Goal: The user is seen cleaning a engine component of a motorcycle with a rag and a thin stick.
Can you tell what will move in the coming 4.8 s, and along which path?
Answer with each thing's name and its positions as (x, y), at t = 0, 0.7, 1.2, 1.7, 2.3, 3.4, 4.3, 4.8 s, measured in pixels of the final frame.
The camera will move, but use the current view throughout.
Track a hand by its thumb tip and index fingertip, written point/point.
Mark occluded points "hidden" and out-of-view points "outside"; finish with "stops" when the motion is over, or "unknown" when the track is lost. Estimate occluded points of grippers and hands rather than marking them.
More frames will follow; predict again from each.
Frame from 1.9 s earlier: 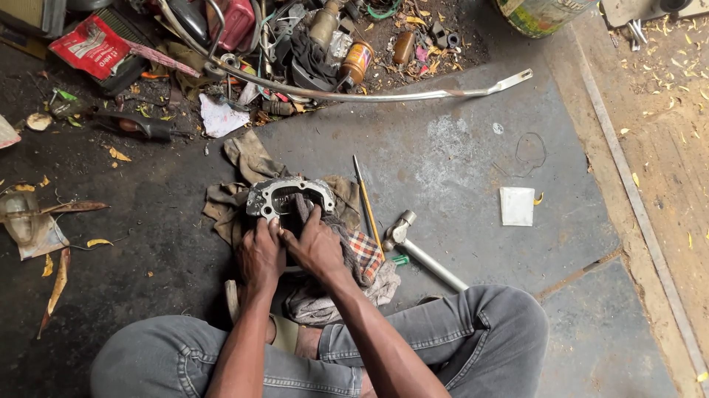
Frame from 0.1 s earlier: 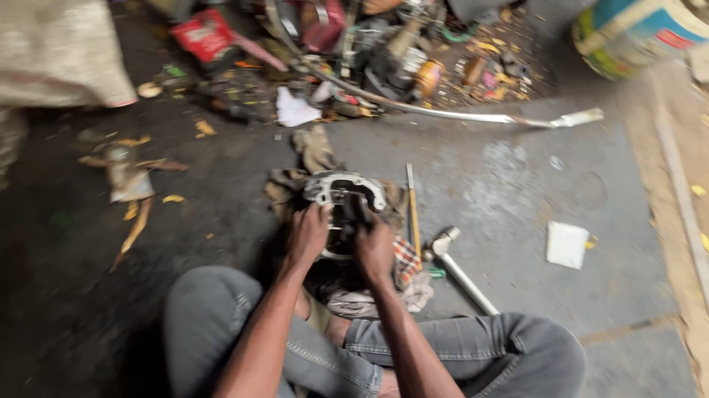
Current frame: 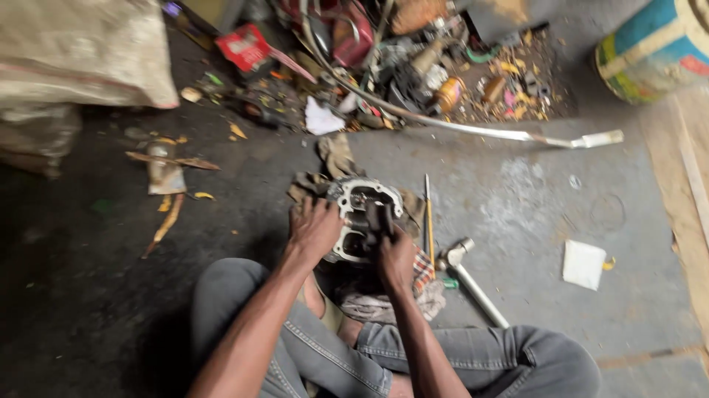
dark grey rag: (381, 221) (384, 201) (381, 207) (451, 251) (447, 262) (402, 247) (407, 233) (412, 225)
right hand: (385, 236)/(385, 223) (390, 214)/(391, 203) (386, 222)/(388, 207) (496, 251)/(481, 235) (504, 255)/(489, 238) (406, 270)/(412, 251) (409, 228)/(404, 214) (395, 238)/(384, 221)

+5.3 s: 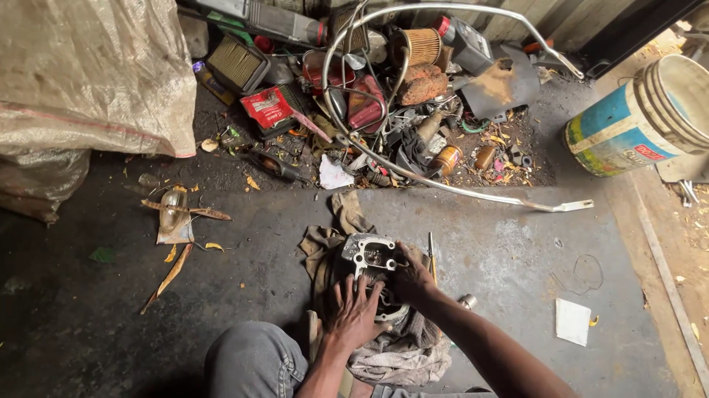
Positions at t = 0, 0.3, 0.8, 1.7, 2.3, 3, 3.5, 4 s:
finned metal engine cylinder head: (369, 272) (370, 271) (372, 269) (377, 270) (387, 282) stops
dark grey rag: (408, 282) (405, 281) (404, 286) (405, 288) (475, 312) (420, 306) (418, 324) (411, 332)
left hand: (388, 329)/(378, 281) (387, 328)/(376, 278) (386, 328)/(374, 276) (392, 329)/(377, 277) (396, 330)/(387, 279) (385, 310)/(380, 288) (389, 311)/(385, 287) (418, 308)/(398, 287)
right hand: (392, 292)/(385, 279) (388, 296)/(382, 276) (405, 315)/(398, 309) (404, 309)/(403, 303) (496, 316)/(486, 308) (418, 304)/(414, 305) (439, 319)/(418, 325) (437, 325)/(416, 320)

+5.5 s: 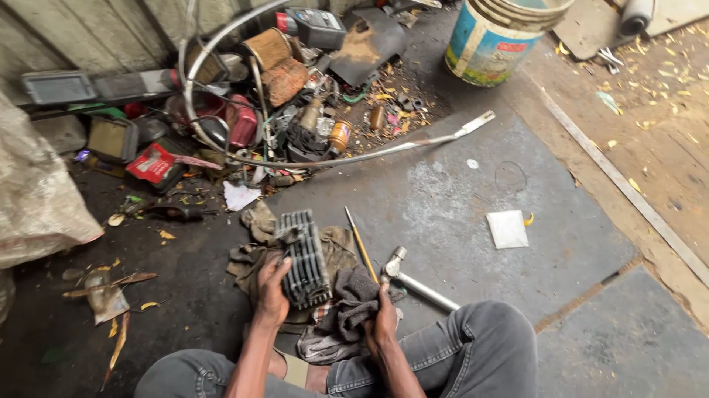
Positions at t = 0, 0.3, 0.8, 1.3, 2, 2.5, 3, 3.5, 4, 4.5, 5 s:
finned metal engine cylinder head: (302, 259) (295, 271) (295, 268) (287, 256) (293, 246) (293, 247) (296, 262) (294, 261) (298, 271) stops
dark grey rag: (357, 298) (358, 297) (340, 287) (299, 266) (283, 255) (292, 255) (336, 239) (322, 245) (273, 252) (278, 252) (286, 251)
left hand: (288, 262)/(290, 261) (267, 285)/(269, 273) (270, 279)/(268, 281) (270, 267)/(265, 256) (275, 260)/(271, 248) (287, 262)/(287, 253) (275, 260)/(275, 248) (272, 261)/(270, 248) (292, 270)/(288, 259) (293, 269)/(287, 258) (288, 271)/(279, 256)
right hand: (386, 284)/(366, 280) (390, 281)/(366, 274) (348, 286)/(336, 285) (283, 287)/(298, 283) (285, 270)/(276, 244) (278, 264)/(276, 248) (349, 222)/(354, 213) (322, 252)/(321, 249) (275, 272)/(265, 257) (275, 268)/(263, 247) (278, 269)/(268, 254)

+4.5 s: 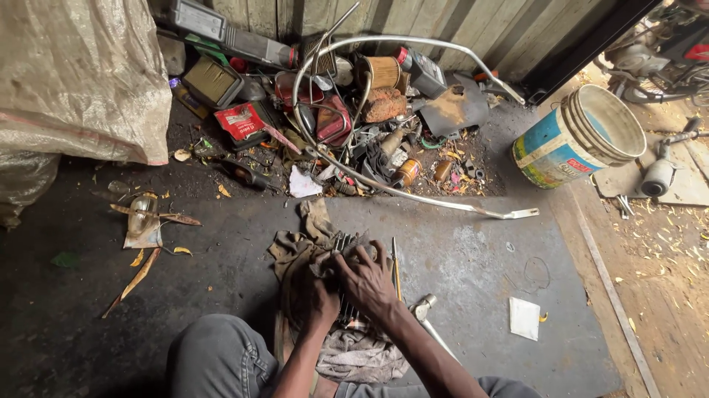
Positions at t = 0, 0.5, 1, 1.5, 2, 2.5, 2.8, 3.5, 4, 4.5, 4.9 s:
finned metal engine cylinder head: (346, 282) (349, 284) (346, 283) (349, 278) (346, 275) (332, 277) (321, 278) (328, 281) stops
dark grey rag: (349, 260) (359, 262) (352, 261) (393, 292) (386, 305) stops
thin yellow stick with metal tip: (397, 271) (397, 271) (397, 271) (397, 271) (397, 271) (397, 271) (397, 271) (397, 271) (397, 271) (397, 271) (426, 266)
left hand: (337, 279)/(335, 266) (335, 279)/(332, 262) (332, 284)/(331, 259) (327, 267)/(330, 256) (336, 246)/(322, 233) (345, 231)/(335, 235) (302, 239)/(291, 246) (303, 277)/(283, 282) (323, 294)/(320, 285) (326, 292)/(322, 282) (326, 291)/(317, 280)
right hand: (344, 274)/(338, 249) (347, 276)/(342, 258) (354, 274)/(335, 255) (413, 296)/(415, 286) (348, 323)/(362, 298) (326, 302)/(350, 296) (334, 298)/(352, 273) (355, 287)/(345, 258) (431, 309)/(430, 298) (400, 291)/(400, 289) (423, 265)/(427, 267)

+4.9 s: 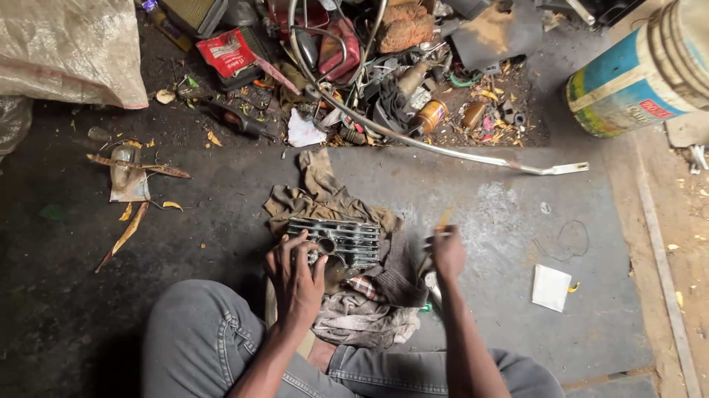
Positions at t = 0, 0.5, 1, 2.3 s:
finned metal engine cylinder head: (333, 245) (332, 236) (332, 236) (328, 231)
thin yellow stick with metal tip: (441, 230) (506, 273) outside (341, 244)
left hand: (325, 259)/(314, 248) (395, 304)/(389, 285) (399, 336)/(395, 332) (300, 207)/(300, 208)
right hand: (437, 228)/(442, 230) (520, 244)/(506, 237) (419, 324)/(411, 316) (339, 237)/(349, 236)

